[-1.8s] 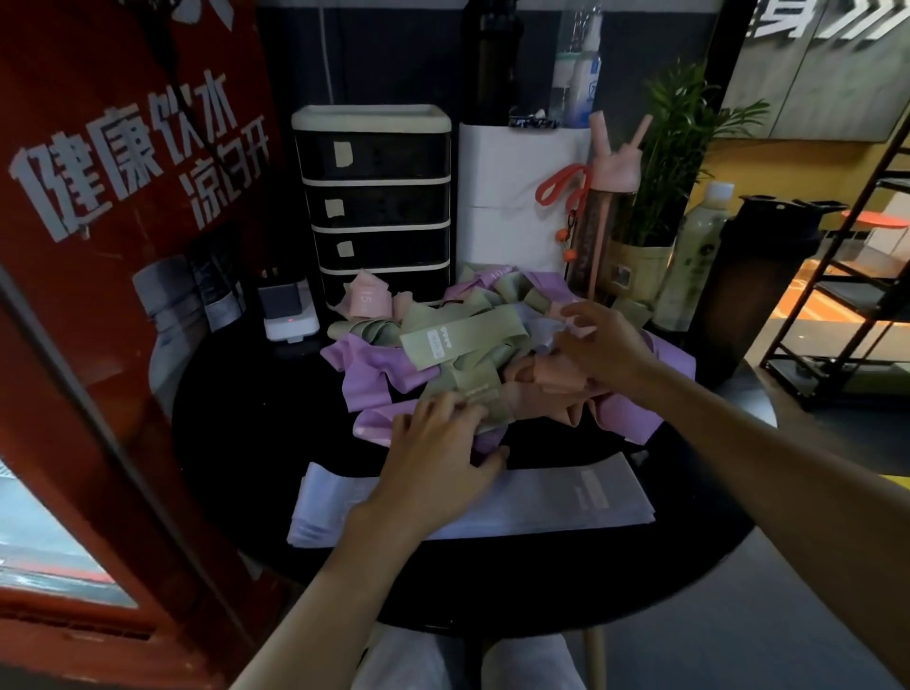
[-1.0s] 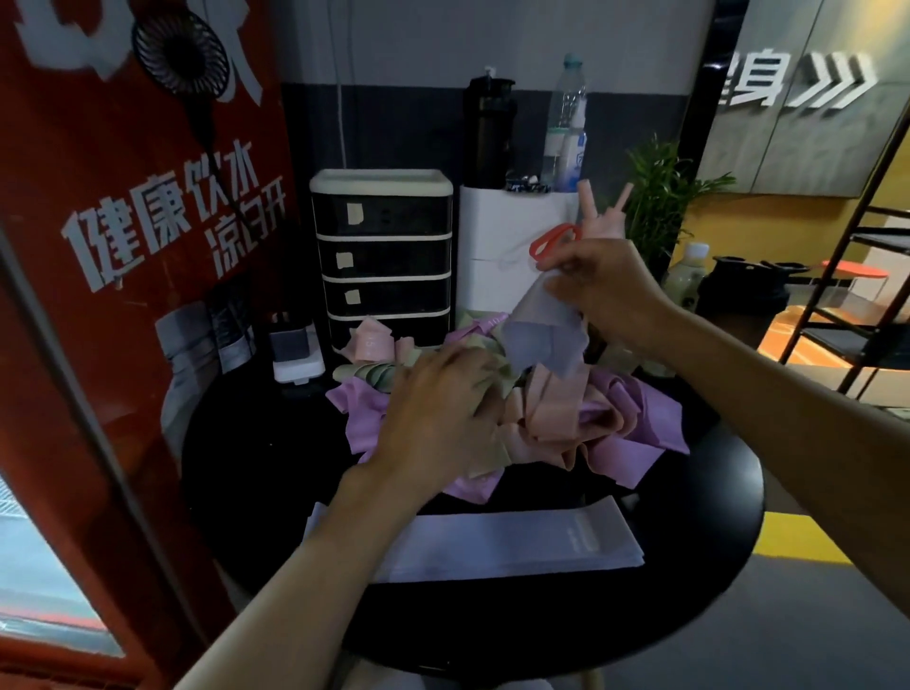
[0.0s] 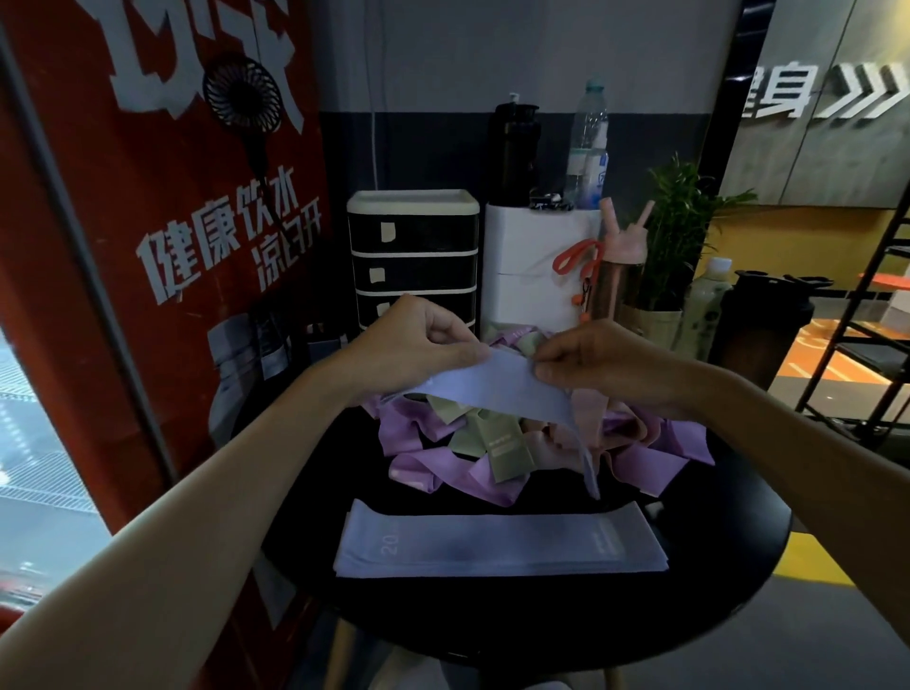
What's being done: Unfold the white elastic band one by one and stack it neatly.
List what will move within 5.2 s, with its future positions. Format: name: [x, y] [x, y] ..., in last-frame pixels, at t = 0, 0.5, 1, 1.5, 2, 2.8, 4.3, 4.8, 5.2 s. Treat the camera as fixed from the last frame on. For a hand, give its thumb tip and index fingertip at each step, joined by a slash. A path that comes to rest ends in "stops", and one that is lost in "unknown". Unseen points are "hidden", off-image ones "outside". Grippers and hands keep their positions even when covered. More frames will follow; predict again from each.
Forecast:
white elastic band: [523, 387] [513, 407] [504, 467] [500, 530] [499, 532] [511, 537] [498, 545] stops
pile of colored elastic bands: [526, 434] [526, 434] [526, 434] [526, 434] [526, 434] [526, 434] [533, 392] [531, 402] [525, 408]
left hand: [488, 350]/[483, 359] [442, 348]/[443, 355] [404, 438]/[402, 434] [393, 498]/[398, 496] [449, 573]/[454, 501] [471, 581]/[497, 512] [506, 366]/[510, 334] [512, 399]/[520, 379] [463, 374]/[464, 372]
right hand: [537, 373]/[523, 376] [582, 437]/[564, 427] [620, 472]/[605, 460] [607, 512]/[591, 503] [607, 581]/[576, 510] [606, 561]/[592, 524] [567, 347]/[564, 338] [565, 350]/[574, 330] [505, 376]/[505, 371]

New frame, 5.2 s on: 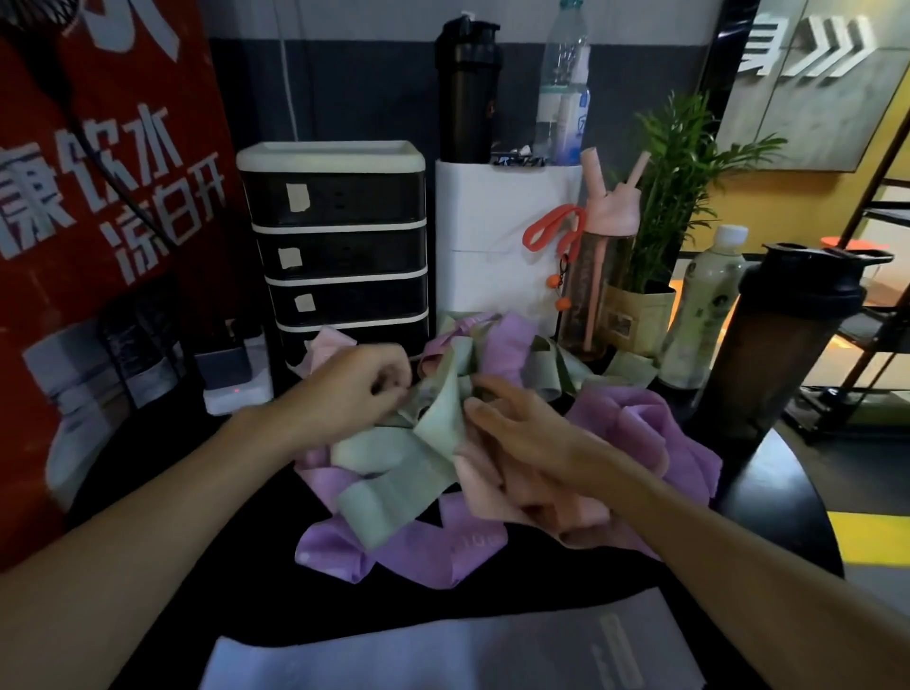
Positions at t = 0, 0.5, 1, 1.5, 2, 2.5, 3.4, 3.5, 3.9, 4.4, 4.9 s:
white elastic band: [452, 659] [452, 659] [452, 659] [452, 659] [452, 659] [456, 654] [478, 654] [475, 653] [472, 640] [474, 627] [476, 684]
stack of white elastic bands: [452, 662] [452, 662] [452, 662] [452, 662] [452, 662] [456, 656] [478, 626] [475, 621] [471, 620] [474, 624] [476, 682]
pink elastic band: hidden [531, 474] [500, 504] [532, 473] [526, 485] stops
left hand: [407, 393]/[406, 392] [457, 411]/[470, 394] [339, 400]/[361, 350] [402, 419]/[405, 357] [333, 482]/[343, 476] [274, 670]/[274, 604] [293, 666]/[300, 618] [288, 674]/[298, 625] [291, 649]/[283, 625] [264, 623]/[231, 543] [275, 655]/[224, 563]
right hand: [462, 396]/[464, 383] [505, 381]/[519, 338] [413, 421]/[401, 392] [500, 380]/[500, 362] [537, 443]/[522, 434] [605, 655]/[586, 564] [634, 644]/[631, 581] [626, 625]/[630, 580] [639, 623]/[640, 589] [655, 591]/[645, 553] [631, 667]/[641, 620]

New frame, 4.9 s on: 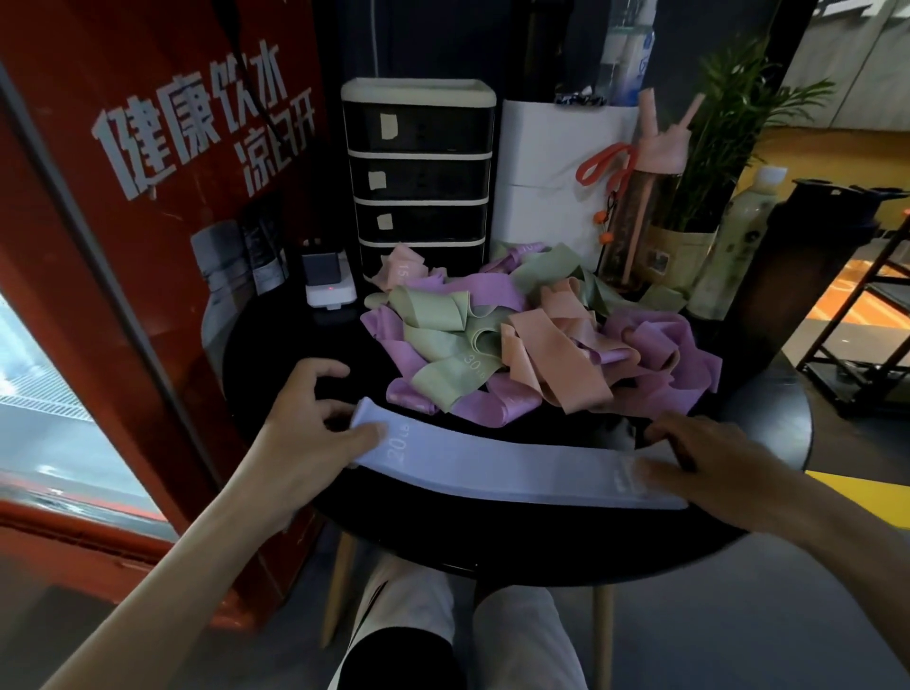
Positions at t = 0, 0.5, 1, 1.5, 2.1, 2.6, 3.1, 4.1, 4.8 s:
white elastic band: [515, 472] [541, 438] [425, 355] [326, 279] [365, 446] [392, 460] [388, 452] [367, 455] [345, 425]
stack of white elastic bands: [515, 474] [538, 440] [422, 358] [324, 283] [355, 441] [376, 460] [377, 456] [362, 456] [344, 414]
left hand: [388, 427]/[355, 370] [470, 318]/[432, 226] [399, 243]/[311, 186] [331, 321]/[324, 306] [372, 473]/[369, 448] [320, 391]/[291, 352] [292, 383]/[292, 360] [305, 379]/[295, 387] [283, 429]/[285, 343]
right hand: [626, 469]/[638, 451] [473, 320]/[456, 310] [385, 183]/[390, 216] [289, 88]/[290, 120] [406, 355]/[403, 354] [362, 346]/[364, 354] [312, 334]/[312, 352] [331, 418]/[365, 426] [350, 427]/[358, 395]

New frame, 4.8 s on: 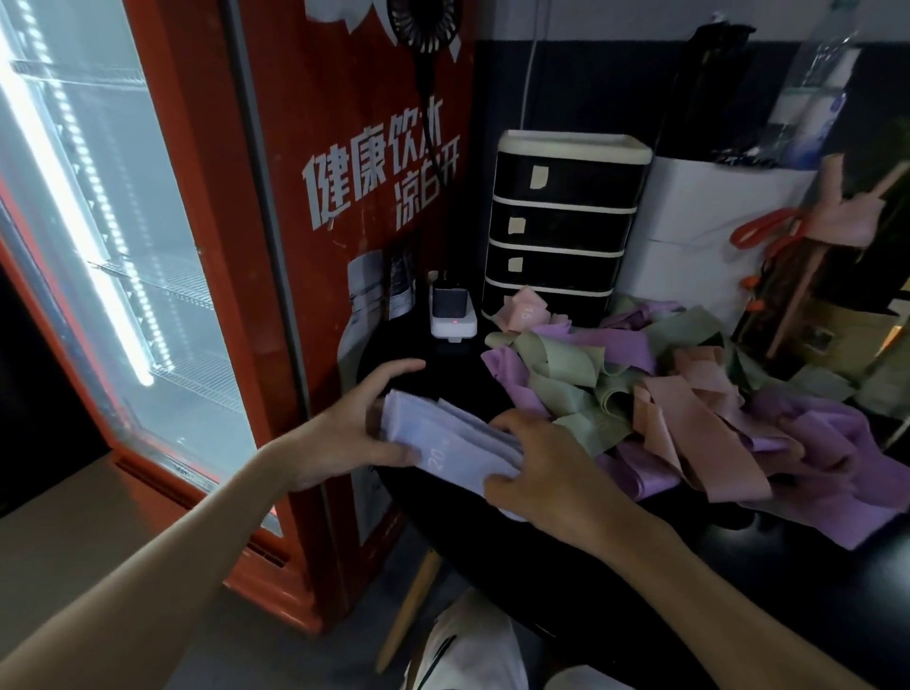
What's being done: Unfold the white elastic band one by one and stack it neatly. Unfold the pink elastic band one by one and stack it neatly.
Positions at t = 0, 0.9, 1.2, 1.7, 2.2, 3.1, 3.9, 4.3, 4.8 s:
white elastic band: [481, 469] [467, 498] [461, 504] [477, 479] [426, 406] [422, 406] [488, 423] stops
stack of white elastic bands: [481, 458] [462, 476] [455, 483] [475, 467] [422, 404] [420, 405] [498, 426] stops
pink elastic band: [707, 438] [707, 438] [707, 438] [707, 438] [707, 438] [707, 438] [707, 438] [707, 438] [749, 414]
left hand: [416, 460]/[427, 376] [427, 486]/[433, 406] [425, 491]/[433, 393] [425, 426]/[407, 367] [411, 329]/[398, 323] [410, 374]/[417, 373] [518, 384]/[520, 388] [664, 435]/[668, 441] [741, 407]/[766, 380]
right hand: [485, 473]/[494, 441] [481, 505]/[475, 429] [474, 511]/[461, 439] [478, 455]/[500, 451] [429, 378]/[435, 407] [415, 432]/[426, 377] [615, 461]/[613, 441] [714, 513]/[713, 468] [790, 377]/[771, 367]

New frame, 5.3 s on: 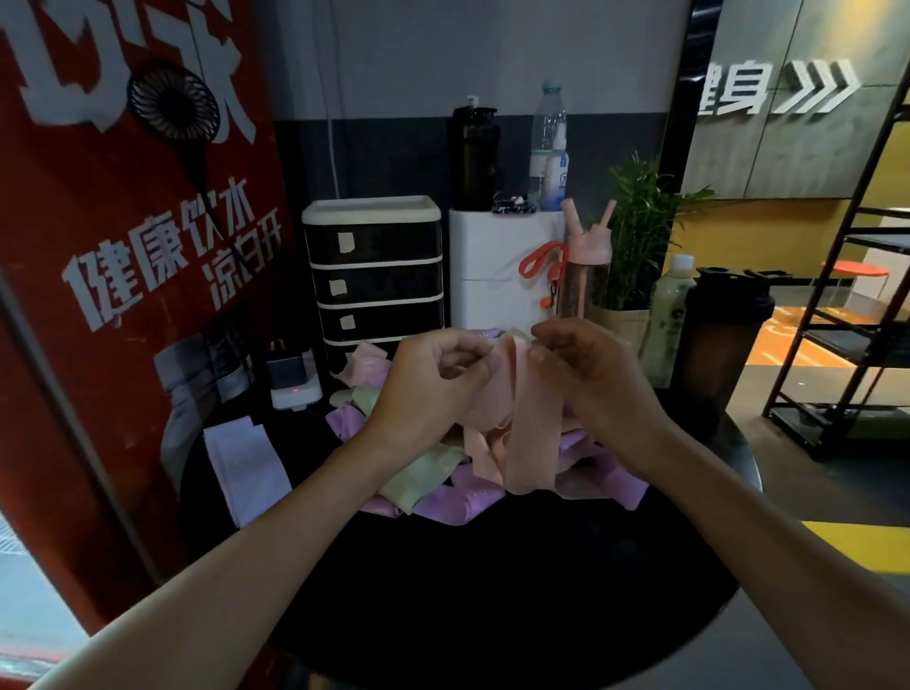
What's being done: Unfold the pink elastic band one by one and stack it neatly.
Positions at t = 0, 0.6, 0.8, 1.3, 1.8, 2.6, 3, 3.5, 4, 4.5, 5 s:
pink elastic band: [535, 413] [516, 464] [521, 466] [480, 465] [495, 554] [492, 597] [491, 608] stops
pink elastic band: hidden hidden hidden hidden [482, 455] [482, 455] [489, 449] [490, 435] [508, 398] [501, 388] [502, 408]
left hand: [494, 361]/[499, 357] [485, 371]/[468, 375] [478, 378]/[459, 384] [414, 444]/[429, 422] [381, 540]/[380, 517] [412, 550]/[392, 552] [474, 421]/[472, 422] [468, 404]/[471, 409] [477, 313]/[477, 313] [515, 277]/[512, 266] [472, 250]/[470, 263]
right hand: [533, 348]/[529, 331] [472, 420]/[482, 383] [486, 431]/[496, 422] [574, 470]/[559, 471] [610, 524]/[613, 536] [589, 558]/[598, 555] [552, 534]/[553, 539] [554, 526]/[554, 533] [568, 495]/[575, 523] [556, 291]/[550, 315] [482, 380]/[487, 352]

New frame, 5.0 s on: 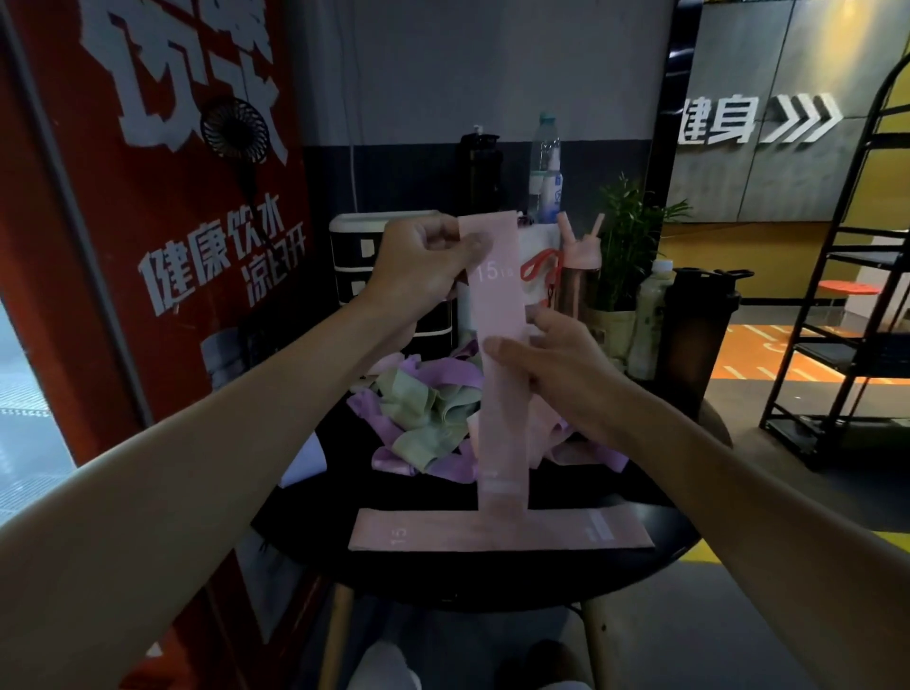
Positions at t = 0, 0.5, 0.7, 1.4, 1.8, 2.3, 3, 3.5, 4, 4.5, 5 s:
pink elastic band: [503, 367] [463, 399] [474, 455] [496, 529] [499, 528] [493, 531] stops
pink elastic band: hidden [532, 426] [532, 426] [532, 426] [532, 426] [532, 426] [532, 426] [536, 426] [540, 393] [529, 364] [530, 422]
left hand: [480, 239]/[478, 250] [363, 302]/[369, 308] [349, 371]/[350, 373] [359, 509]/[373, 501] [365, 523]/[374, 516] [395, 558]/[403, 524] [463, 449]/[463, 452] [547, 387]/[539, 389] [546, 325]/[548, 323] [532, 256]/[526, 258] [499, 293]/[494, 286]
right hand: [487, 340]/[491, 323] [551, 468]/[536, 450] [594, 499]/[570, 468] [619, 508]/[616, 492] [618, 506]/[618, 496] [605, 554]/[594, 521] [556, 500]/[555, 495] [551, 502]/[555, 497] [558, 496]/[560, 499] [553, 374]/[572, 347] [559, 302]/[545, 297]

